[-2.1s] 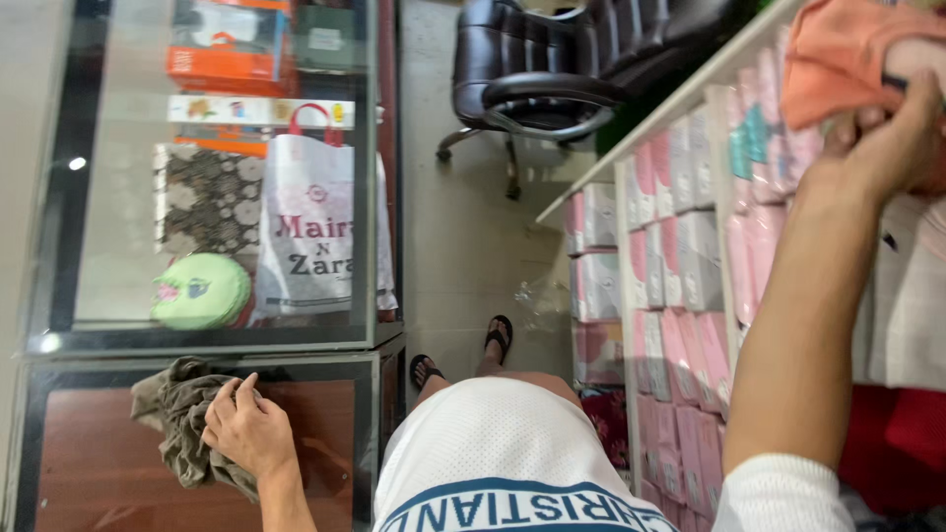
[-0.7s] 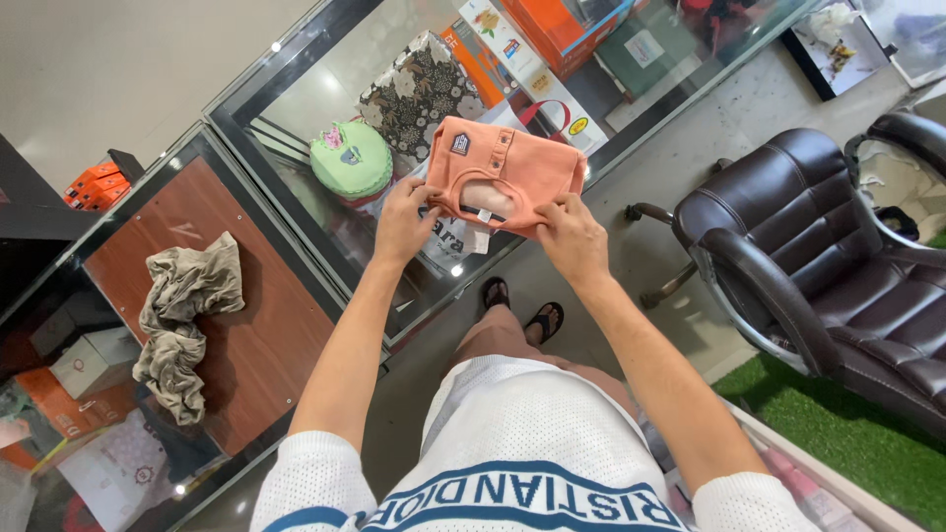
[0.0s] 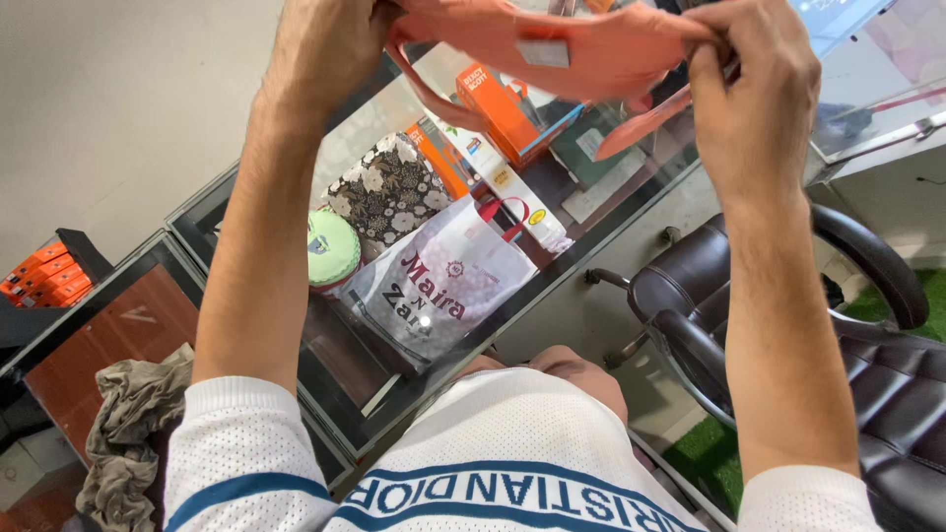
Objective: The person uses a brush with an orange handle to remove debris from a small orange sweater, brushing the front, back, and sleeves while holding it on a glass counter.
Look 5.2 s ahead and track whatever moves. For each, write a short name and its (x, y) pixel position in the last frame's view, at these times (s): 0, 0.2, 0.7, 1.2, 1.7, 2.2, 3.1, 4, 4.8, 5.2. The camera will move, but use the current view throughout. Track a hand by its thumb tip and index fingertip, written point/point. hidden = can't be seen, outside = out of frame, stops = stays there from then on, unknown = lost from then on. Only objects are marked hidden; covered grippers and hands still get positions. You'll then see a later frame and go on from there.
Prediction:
small orange sweater: (550, 52) (545, 16) (497, 117) (493, 111) (493, 124) (494, 125) (487, 126) (493, 133) (487, 140) (478, 136)
orange and black brush: hidden outside outside outside (590, 21) (571, 33) (449, 154) (493, 158) (634, 59) (615, 129)
right hand: (706, 56)/(688, 37) (620, 122)/(613, 107) (709, 79)/(725, 56) (680, 36)/(692, 33) (599, 65)/(614, 47) (586, 80)/(595, 78) (497, 154)/(502, 148) (533, 157)/(545, 149) (643, 107)/(661, 105) (639, 168)/(642, 146)

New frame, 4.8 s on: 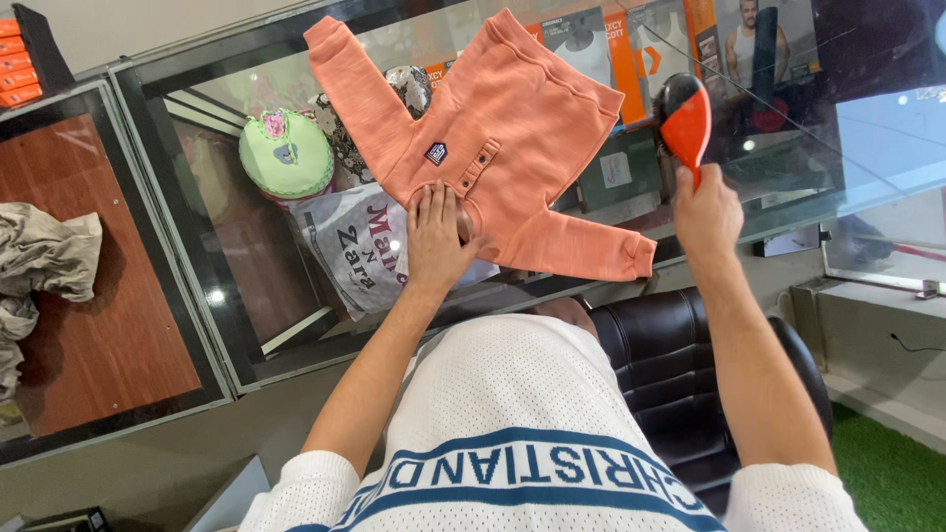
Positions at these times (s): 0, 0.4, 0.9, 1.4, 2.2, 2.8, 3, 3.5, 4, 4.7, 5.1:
small orange sweater: (495, 140) (487, 131) (453, 144) (451, 133) (452, 139) (460, 144) (455, 148) (456, 143) (459, 145) (453, 146) (454, 151)
orange and black brush: (686, 129) (627, 194) (513, 225) (515, 214) (731, 150) (661, 75) (466, 122) (413, 69) (445, 89) (444, 235) (450, 246)
left hand: (487, 238)/(451, 185) (463, 210)/(431, 161) (510, 255)/(493, 198) (514, 252)/(492, 190) (509, 256)/(492, 195) (452, 220)/(433, 185) (422, 189)/(396, 153) (433, 194)/(395, 152) (434, 196)/(393, 152) (426, 267)/(404, 206) (426, 264)/(405, 203)
right hand: (671, 179)/(690, 185) (635, 239)/(649, 218) (554, 266)/(555, 227) (560, 252)/(558, 219) (708, 203)/(729, 164) (644, 128)/(659, 89) (510, 168)/(503, 131) (458, 116)/(449, 82) (494, 138)/(481, 98) (482, 281)/(470, 251) (488, 297)/(483, 270)

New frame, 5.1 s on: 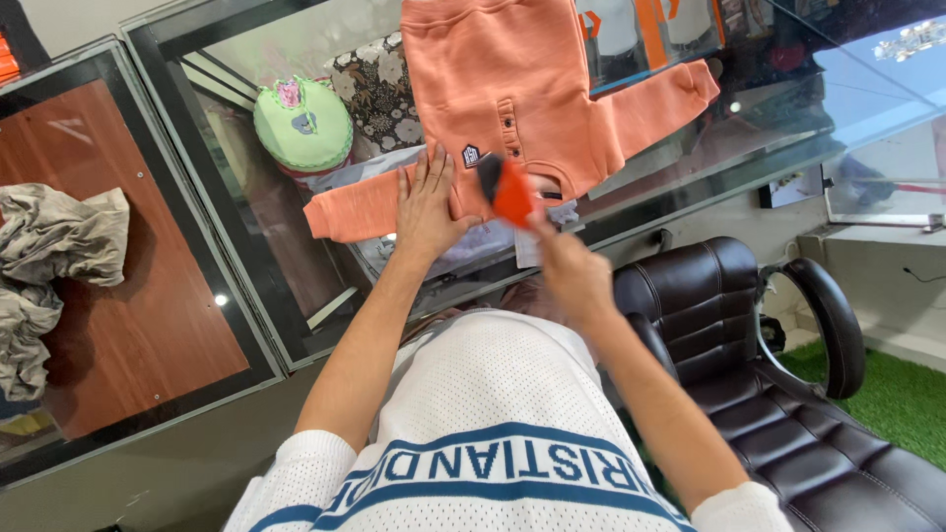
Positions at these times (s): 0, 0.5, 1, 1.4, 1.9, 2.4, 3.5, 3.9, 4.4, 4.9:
small orange sweater: (503, 96) (494, 93) (494, 90) (497, 86) (495, 83) (498, 83) (499, 94) (475, 125) (455, 165) (425, 243)
orange and black brush: (510, 192) (558, 174) (606, 144) (780, 75) (804, 81) (840, 104) (379, 220) (534, 148) (519, 131) (485, 197)
left hand: (476, 220)/(452, 157) (475, 225)/(444, 157) (504, 198)/(490, 151) (522, 206)/(523, 162) (519, 209)/(520, 161) (520, 208)/(521, 158) (319, 211)/(295, 192) (264, 131)/(237, 106) (485, 242)/(454, 185) (386, 236)/(396, 229)
right hand: (552, 243)/(547, 214) (583, 231)/(585, 212) (630, 202)/(633, 181) (750, 134)/(766, 101) (766, 135)/(787, 101) (797, 148)/(818, 119) (439, 234)/(434, 212) (555, 193)/(566, 192) (549, 174)/(560, 160) (518, 241)/(525, 225)

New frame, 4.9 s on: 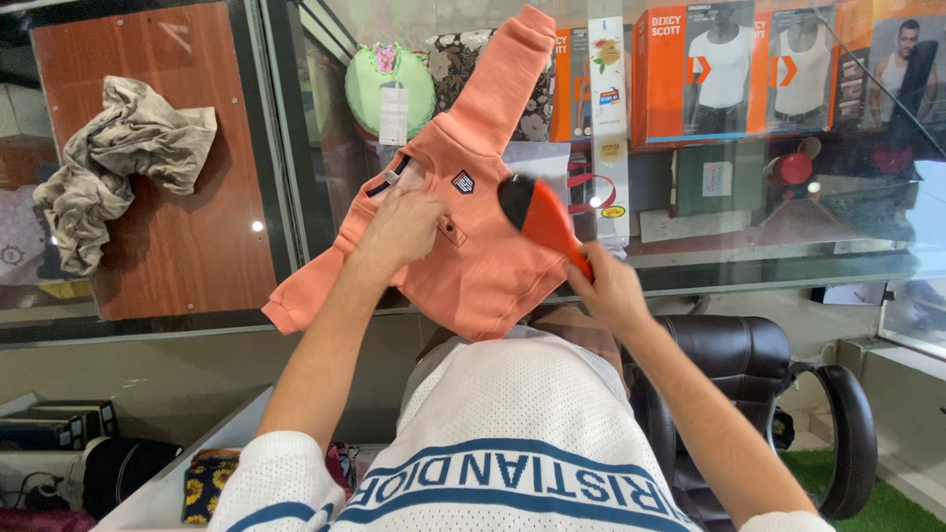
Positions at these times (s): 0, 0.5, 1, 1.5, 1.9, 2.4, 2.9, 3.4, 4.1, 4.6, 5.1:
small orange sweater: (470, 244) (463, 228) (492, 231) (487, 231) (491, 232) (491, 232) (494, 233) (491, 234) (484, 224) stops
orange and black brush: (542, 219) (548, 79) (626, 103) (511, 163) (707, 127) (781, 162) (657, 159) (600, 156) (413, 196) (419, 197) (529, 155)
left hand: (436, 226)/(448, 222) (477, 231)/(465, 156) (511, 225)/(497, 161) (501, 204)/(491, 174) (501, 206)/(498, 163) (499, 210)/(496, 167) (498, 209)/(495, 166) (497, 207)/(494, 164) (415, 224)/(399, 189) stops
right hand: (561, 271)/(573, 256) (569, 130)/(574, 115) (629, 158)/(646, 145) (523, 204)/(533, 211) (683, 180)/(687, 190) (746, 199)/(752, 210) (634, 218)/(648, 209) (599, 212)/(614, 175) (452, 234)/(441, 198) (463, 225)/(458, 191) (563, 206)/(571, 174)

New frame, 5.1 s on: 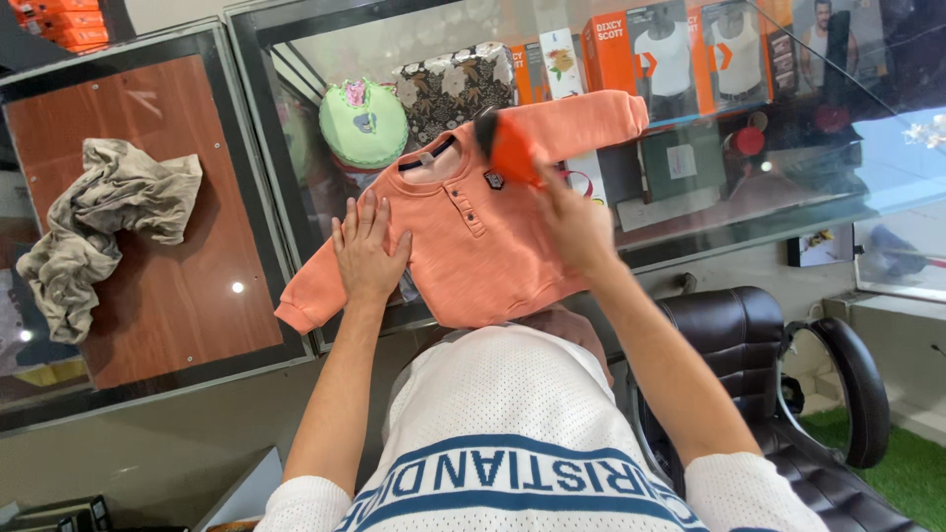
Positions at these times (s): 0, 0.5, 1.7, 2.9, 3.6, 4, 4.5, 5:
small orange sweater: (476, 229) (475, 229) (486, 160) (476, 163) stops
orange and black brush: (510, 149) (630, 141) (453, 203) (574, 210) (690, 224) (541, 246) (545, 241) (556, 208)
left hand: (412, 232)/(388, 198) (413, 232)/(391, 199) (439, 219)/(425, 178) (436, 223)/(413, 178) (450, 227)/(432, 187) (525, 285)/(529, 264) stops
right hand: (550, 191)/(552, 161) (617, 195)/(644, 176) (488, 237)/(493, 233) (585, 264)/(588, 261) (674, 275)/(676, 277) (580, 276)/(589, 268) (597, 250)/(607, 241) (605, 223)/(614, 218)

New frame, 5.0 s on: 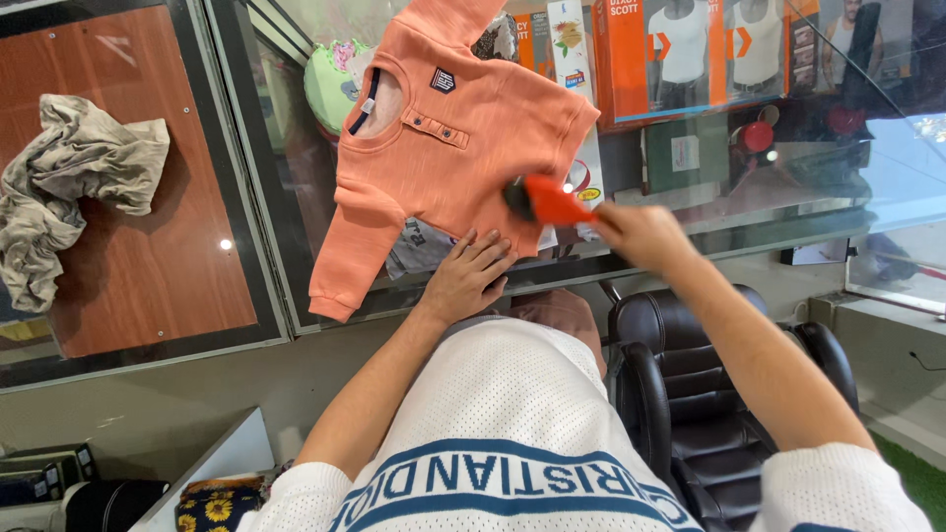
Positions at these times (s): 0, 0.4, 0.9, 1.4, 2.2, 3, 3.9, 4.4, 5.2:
small orange sweater: (466, 148) (471, 147) (472, 146) (471, 148) (468, 145) (472, 144) (483, 143) (478, 151) (484, 133)
orange and black brush: (547, 202) (531, 232) (667, 134) (587, 211) (583, 251) (630, 238) (592, 135) (534, 66) (400, 82)
left hand: (508, 277)/(518, 256) (508, 275)/(520, 252) (505, 273)/(518, 250) (498, 266)/(510, 249) (502, 260)/(498, 232) (498, 264)/(502, 237) (499, 265)/(511, 252) (433, 236)/(431, 221) (349, 299)/(353, 306)
right hand: (596, 223)/(607, 218) (595, 229)/(601, 220) (678, 180)/(680, 192) (601, 262)/(606, 259) (600, 297)/(612, 292) (614, 288)/(623, 295) (611, 183)/(628, 181) (555, 129)/(580, 114) (440, 137)/(450, 132)

